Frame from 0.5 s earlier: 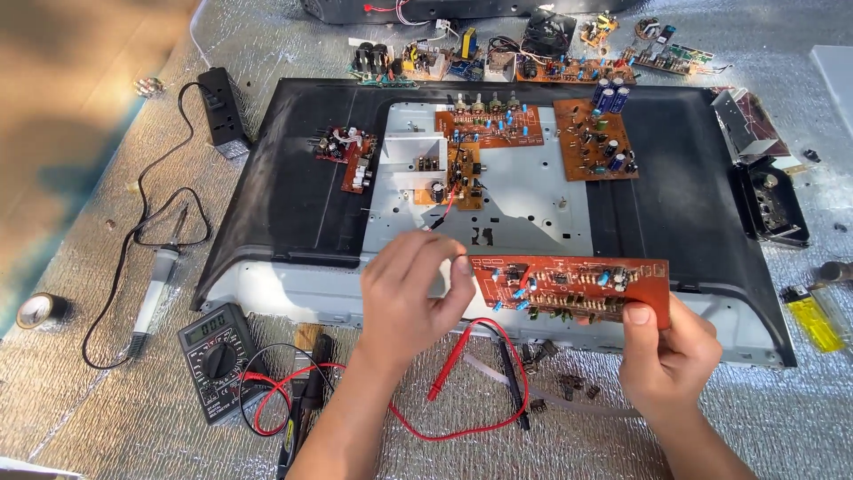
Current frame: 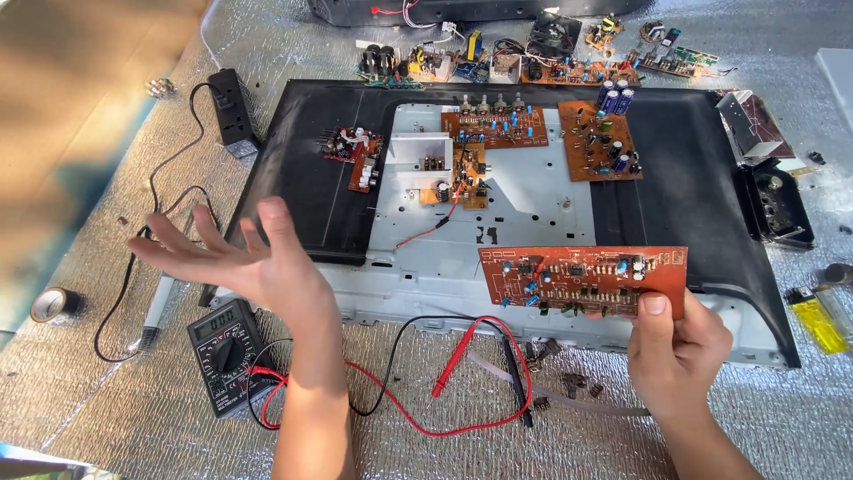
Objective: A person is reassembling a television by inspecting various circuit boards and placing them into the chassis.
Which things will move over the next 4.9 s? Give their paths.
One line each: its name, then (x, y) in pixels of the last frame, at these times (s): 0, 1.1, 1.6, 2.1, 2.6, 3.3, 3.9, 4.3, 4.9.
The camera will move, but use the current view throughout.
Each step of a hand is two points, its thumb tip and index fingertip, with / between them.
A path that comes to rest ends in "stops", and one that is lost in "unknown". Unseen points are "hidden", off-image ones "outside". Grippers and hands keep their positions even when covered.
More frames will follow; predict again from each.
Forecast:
long reddish-brown circuit board: (582, 280) (604, 267) (611, 280) (605, 280) (605, 280) (643, 297) (650, 305) stops
left hand: (261, 199)/(133, 244) (527, 323)/(504, 229) (519, 306)/(511, 244) (517, 308)/(511, 239) (519, 306)/(512, 241) (541, 306)/(568, 318) (532, 317)/(578, 338) (537, 320)/(580, 335) (536, 320)/(584, 341)
right hand: (652, 299)/(639, 332) (676, 284)/(646, 263) (707, 331)/(750, 258) (708, 314)/(728, 249) (709, 312)/(726, 246) (681, 291)/(749, 269) (693, 298)/(752, 273) (689, 295)/(738, 273) (695, 299)/(738, 277)

